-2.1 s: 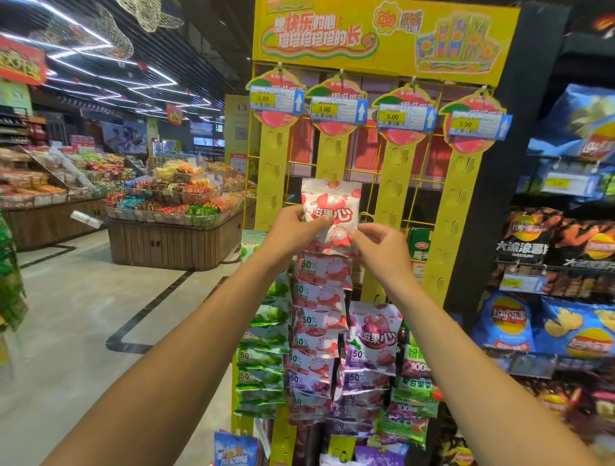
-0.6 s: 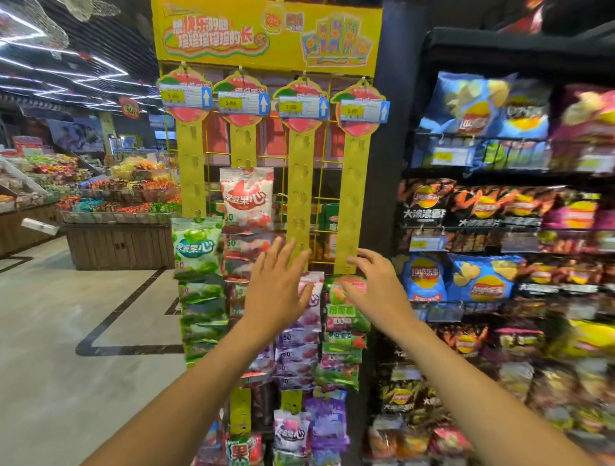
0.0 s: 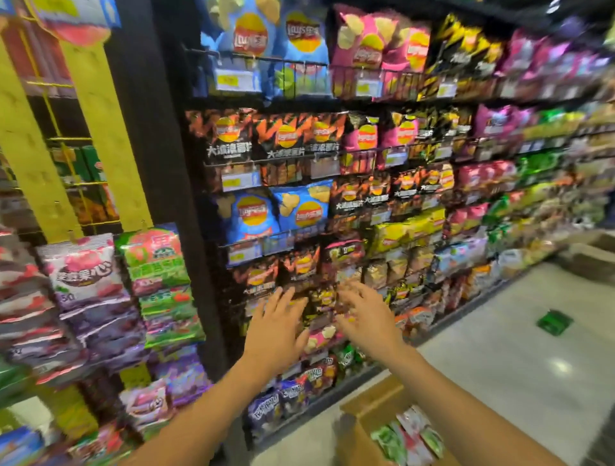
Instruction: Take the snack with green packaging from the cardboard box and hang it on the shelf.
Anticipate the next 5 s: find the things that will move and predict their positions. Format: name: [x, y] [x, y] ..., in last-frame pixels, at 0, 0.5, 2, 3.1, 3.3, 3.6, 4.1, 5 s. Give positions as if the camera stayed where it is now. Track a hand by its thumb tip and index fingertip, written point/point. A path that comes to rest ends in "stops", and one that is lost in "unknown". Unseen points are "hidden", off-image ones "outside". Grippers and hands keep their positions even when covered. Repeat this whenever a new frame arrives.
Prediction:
green apple candy bag: [389, 443] [389, 443] [389, 443] [389, 443] [389, 443] [391, 442] [401, 439] [404, 404]
green apple candy bag: [432, 442] [432, 442] [432, 442] [432, 442] [432, 442] [432, 442] [432, 442] [430, 422]
left hand: [310, 328]/[304, 298] [395, 356]/[389, 329] [424, 374]/[415, 367] [396, 448]/[386, 454] [394, 444]/[382, 457] [397, 447]/[390, 452] [406, 441]/[399, 441] [409, 399]/[402, 409]
right hand: [334, 313]/[337, 290] [427, 349]/[429, 334] [452, 356]/[448, 357] [425, 459]/[423, 454] [428, 463]/[426, 464] [430, 450]/[433, 451] [436, 446]/[435, 453] [438, 417]/[437, 419]

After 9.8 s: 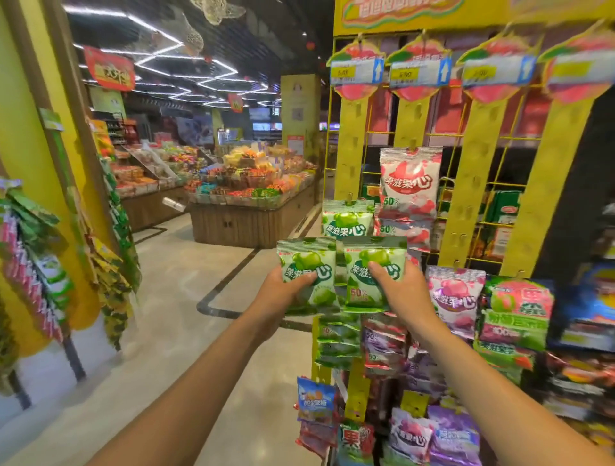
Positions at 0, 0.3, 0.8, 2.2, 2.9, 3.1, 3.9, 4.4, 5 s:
green apple candy bag: [308, 275] [331, 239] [352, 179] [352, 204] [345, 218] stops
green apple candy bag: [374, 274] [391, 256] [413, 254] [389, 250] [350, 157] [352, 152] [351, 168] [348, 165] [350, 177]
left hand: [315, 275]/[312, 265] [327, 242]/[326, 238] [347, 181]/[337, 190] [335, 212]/[318, 201] [337, 177]/[342, 180] [338, 166]/[344, 171] [337, 181]/[342, 188] [333, 172]/[339, 182] [330, 195]/[327, 193]
right hand: [372, 261]/[378, 264] [388, 243]/[398, 246] [411, 240]/[416, 248] [383, 236]/[391, 243] [358, 173]/[381, 150] [357, 175]/[367, 152] [355, 191]/[368, 170] [353, 181]/[367, 165] [359, 200]/[363, 185]

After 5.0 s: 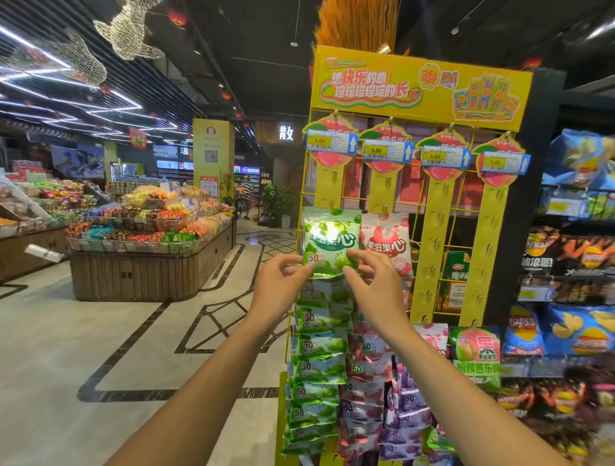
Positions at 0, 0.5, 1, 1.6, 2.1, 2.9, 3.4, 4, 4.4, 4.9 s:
left hand: [312, 261]/[306, 258] [301, 272]/[301, 263] [316, 287]/[308, 259] [546, 415]/[523, 356] outside outside outside outside outside outside
right hand: [345, 267]/[346, 251] [352, 275]/[352, 260] [353, 289]/[357, 271] [596, 407]/[599, 361] outside outside outside outside outside outside

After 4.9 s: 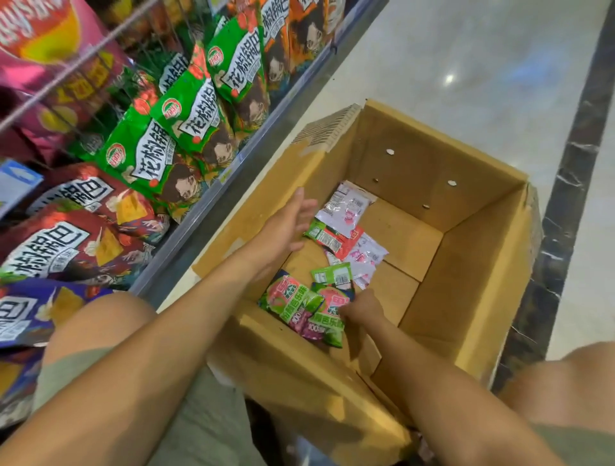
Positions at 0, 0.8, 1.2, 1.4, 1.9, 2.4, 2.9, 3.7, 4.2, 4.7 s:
green and pink guava candy bag: [327, 315] [355, 228] [339, 208] [311, 189] [282, 181] [270, 182] [265, 151] hidden hidden hidden
green and pink guava candy bag: [290, 300] [290, 300] [290, 300] [290, 300] [290, 300] [285, 309] [347, 265] hidden hidden hidden
left hand: [301, 192]/[319, 203] [311, 179]/[317, 199] [337, 214]/[339, 203] [312, 195]/[313, 183] [286, 189]/[287, 176] [281, 186]/[277, 173] [276, 177]/[266, 159] unknown
right hand: [339, 312]/[356, 304] [378, 209]/[373, 215] [373, 181]/[362, 196] [364, 213]/[350, 232] [298, 299]/[307, 291] [290, 310]/[300, 307] [349, 271]/[347, 272] unknown

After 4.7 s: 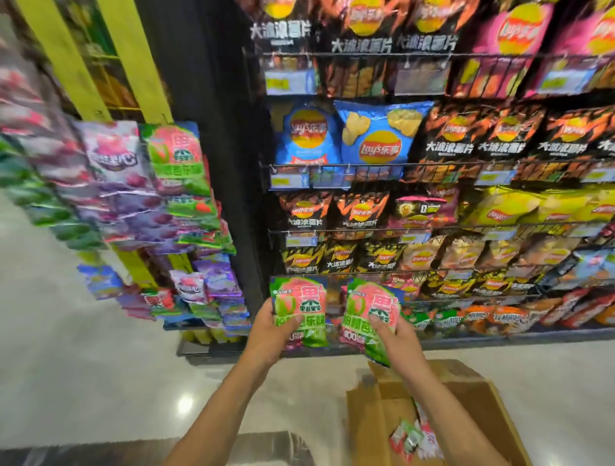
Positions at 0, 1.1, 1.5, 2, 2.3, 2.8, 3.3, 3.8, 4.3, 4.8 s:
green and pink guava candy bag: [300, 311] [130, 242] [123, 243] [122, 251] [121, 253] [125, 252] [123, 237] [125, 157] [124, 61] [149, 97]
green and pink guava candy bag: [371, 319] [37, 130] [23, 95] outside outside outside outside outside stops
left hand: [301, 316]/[294, 304] [132, 246]/[127, 232] [125, 245]/[120, 232] [122, 253]/[119, 240] [123, 256]/[119, 243] [125, 256]/[123, 242] [124, 238]/[120, 225] [126, 161]/[122, 149] [124, 64]/[126, 59] [143, 93]/[146, 90]
right hand: [371, 316]/[372, 311] [158, 137]/[168, 136] [146, 105]/[152, 109] [128, 96]/[146, 106] [140, 107]/[159, 123] [155, 144]/[157, 148] [172, 178]/[176, 188] [162, 160]/[160, 165] [155, 64]/[155, 70] [177, 101]/[178, 107]

